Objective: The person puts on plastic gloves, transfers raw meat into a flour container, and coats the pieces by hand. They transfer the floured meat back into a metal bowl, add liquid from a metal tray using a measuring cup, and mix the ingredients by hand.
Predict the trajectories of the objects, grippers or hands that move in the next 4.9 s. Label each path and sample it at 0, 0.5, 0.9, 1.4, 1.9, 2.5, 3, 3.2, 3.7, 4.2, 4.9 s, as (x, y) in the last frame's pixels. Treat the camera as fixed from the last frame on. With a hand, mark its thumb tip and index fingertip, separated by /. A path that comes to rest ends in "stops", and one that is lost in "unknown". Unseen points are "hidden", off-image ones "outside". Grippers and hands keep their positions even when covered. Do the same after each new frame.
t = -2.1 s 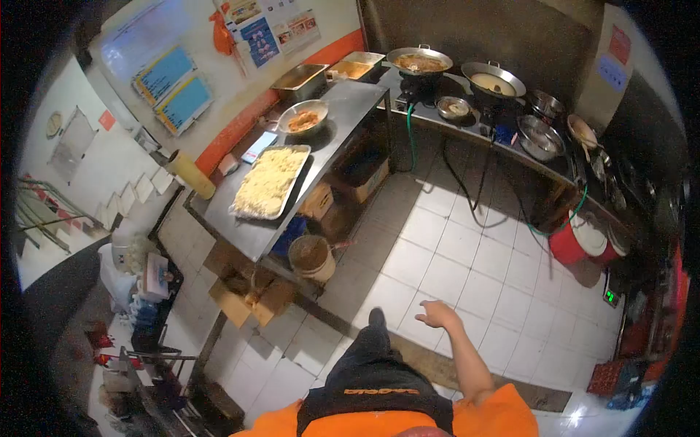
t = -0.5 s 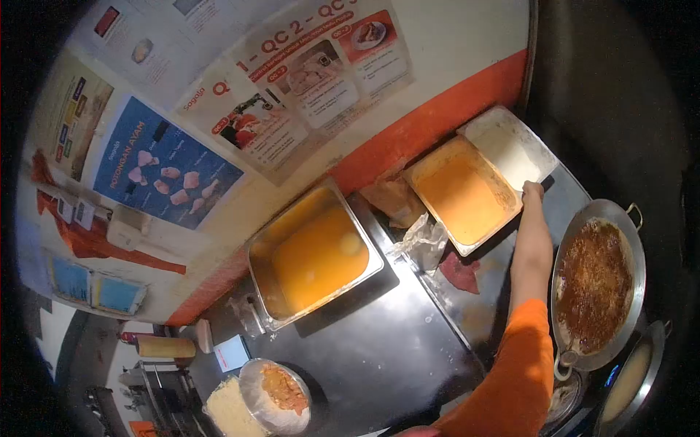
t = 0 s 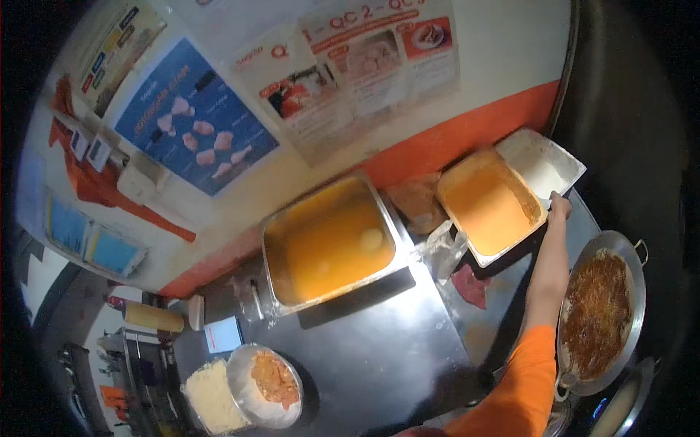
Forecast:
rectangular metal flour pan: (541, 164) (546, 176) (544, 153) (493, 242) (353, 378) (357, 348) stops
left hand: (302, 399)/(307, 398) (294, 408)/(298, 407) outside outside (224, 410)/(224, 405) (196, 311)/(193, 309) (183, 314)/(183, 310) (158, 318)/(159, 315) (200, 418)/(203, 408) (237, 429)/(245, 424) (260, 433)/(261, 428)
right hand: (550, 196)/(553, 199) (554, 209)/(554, 210) (553, 189)/(555, 185) (526, 364)/(547, 329) (442, 406)/(442, 408) (450, 426)/(456, 413) outside outside (211, 429)/(209, 404) (219, 418)/(222, 400) outside/(266, 429)

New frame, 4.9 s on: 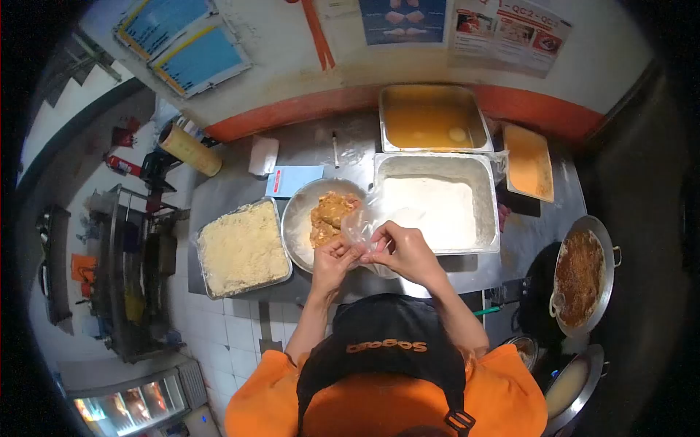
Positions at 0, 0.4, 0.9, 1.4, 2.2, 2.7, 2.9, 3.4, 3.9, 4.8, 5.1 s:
left hand: (361, 248)/(361, 244) (341, 241)/(340, 242) (383, 256)/(379, 253) (408, 254)/(403, 247) (427, 262)/(431, 252) (316, 132)/(309, 135) (294, 115)/(294, 111) (296, 194)/(309, 189) (334, 233)/(327, 237) (345, 263)/(350, 252) (352, 269)/(345, 262)
right hand: (367, 255)/(380, 237) (399, 236)/(397, 231) (391, 239)/(386, 228) (433, 199)/(411, 182) (486, 184)/(483, 171) (522, 193)/(512, 182) (515, 193)/(503, 176) (361, 201)/(360, 196) (419, 200)/(430, 183) (359, 238)/(360, 233) (347, 246)/(348, 242)

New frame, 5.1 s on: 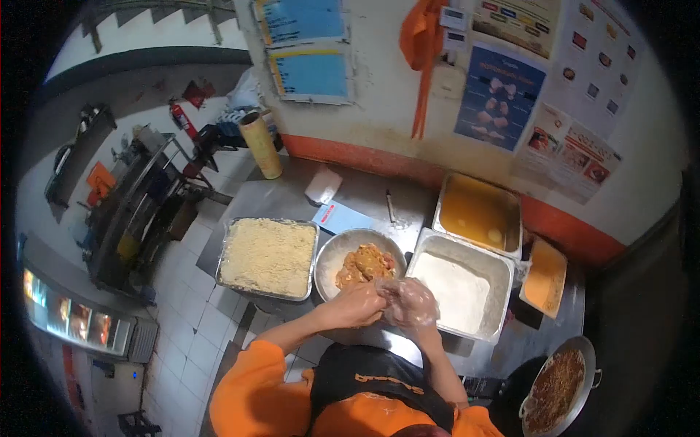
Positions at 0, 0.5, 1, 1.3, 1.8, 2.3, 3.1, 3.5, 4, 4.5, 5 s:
round metal mixing bowl: (360, 269) (360, 269) (360, 269) (360, 269) (360, 269) (360, 269) (361, 272) (353, 272) (412, 242) (480, 244) (493, 234)
raw meat pieces: (365, 267) (365, 267) (365, 267) (365, 267) (365, 267) (365, 267) (365, 267) (344, 268) (402, 232) (475, 272) (484, 297)
left hand: (378, 313)/(375, 305) (390, 272)/(399, 255) (378, 254)/(411, 264) (373, 251)/(403, 256) (359, 254)/(404, 247) (364, 240)/(396, 254) (334, 290)/(317, 275) (321, 293)/(318, 279) (359, 267)/(358, 262) (449, 245)/(460, 242) (453, 244)/(452, 246)
right hand: (388, 291)/(391, 288) (396, 285)/(398, 282) (387, 285)/(389, 288) (386, 284)/(386, 285) (375, 290)/(378, 289) (362, 301)/(364, 299) (380, 272)/(376, 257) (351, 267)/(345, 253) (416, 229)/(429, 212) (484, 271)/(488, 264) (476, 253)/(479, 244)

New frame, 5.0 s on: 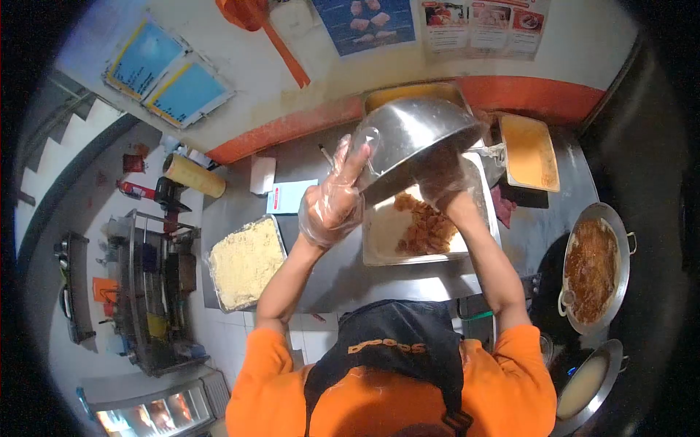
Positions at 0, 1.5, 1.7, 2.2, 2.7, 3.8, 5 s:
round metal mixing bowl: (413, 142) (321, 236) stops
raw meat pieces: (424, 226) (401, 219) (404, 217) (424, 219) (437, 218) (410, 203) (407, 205)
left hand: (356, 183)/(350, 189) (302, 261)/(276, 254) (387, 226)/(387, 220) (406, 198)/(413, 210) (415, 211)/(411, 206) (393, 191)/(386, 187) (408, 203)/(403, 195)
right hand: (415, 169)/(414, 157) (408, 216)/(410, 193) (428, 202)/(421, 187) (425, 221)/(428, 211) (436, 208)/(435, 192) (419, 220)/(424, 189) (421, 206)/(426, 192)

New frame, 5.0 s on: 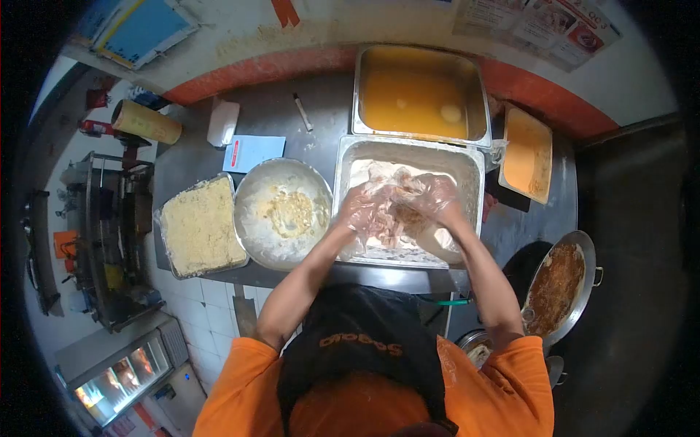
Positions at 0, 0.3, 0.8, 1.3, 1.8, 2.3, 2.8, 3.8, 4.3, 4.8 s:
raw meat pieces: (394, 210) (401, 207) (402, 201) (405, 199) (404, 205) (398, 211) (396, 203) (391, 195) (401, 195) (395, 208)
left hand: (393, 198)/(386, 182) (378, 178)/(381, 181) (411, 211)/(394, 200) (391, 204)/(382, 189) (388, 200)/(388, 198) (383, 196)/(383, 185) (380, 171)/(384, 173) (387, 188)/(379, 166) (373, 191)/(383, 178) (382, 170)/(374, 172)
right hand: (406, 203)/(414, 184) (406, 170)/(405, 174) (404, 224)/(416, 189) (426, 210)/(437, 197) (418, 200)/(429, 192) (415, 206)/(420, 194) (404, 188)/(406, 181) (415, 200)/(419, 193) (421, 190)/(419, 169) (397, 180)/(407, 173)

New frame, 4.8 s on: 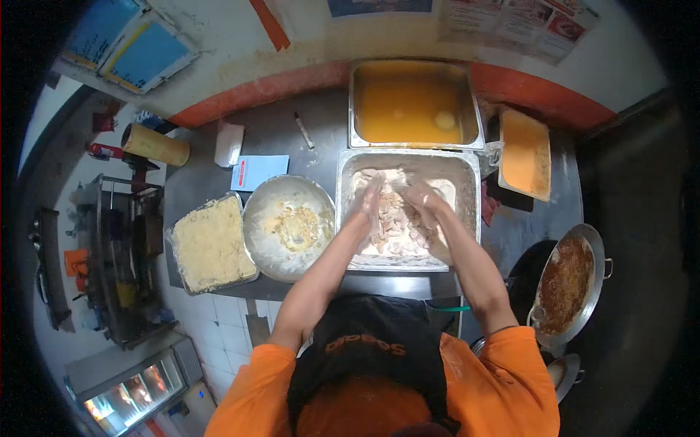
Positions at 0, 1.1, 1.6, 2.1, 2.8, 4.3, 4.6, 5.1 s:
raw meat pieces: (396, 216) (399, 209) (403, 222) (403, 208) (403, 210) (407, 208) (397, 220) (383, 225)
left hand: (380, 180)/(375, 183) (378, 180)/(375, 177) (402, 228)/(391, 209) (387, 206)/(382, 188) (386, 210)/(387, 202) (388, 206)/(382, 188) (366, 215)/(363, 185) (354, 221)/(352, 200)
right hand: (395, 188)/(406, 182) (422, 199)/(421, 191) (418, 234)/(418, 198) (418, 210)/(419, 206) (424, 213)/(439, 208) (436, 214)/(442, 199) (433, 218)/(431, 196) (396, 241)/(386, 206)

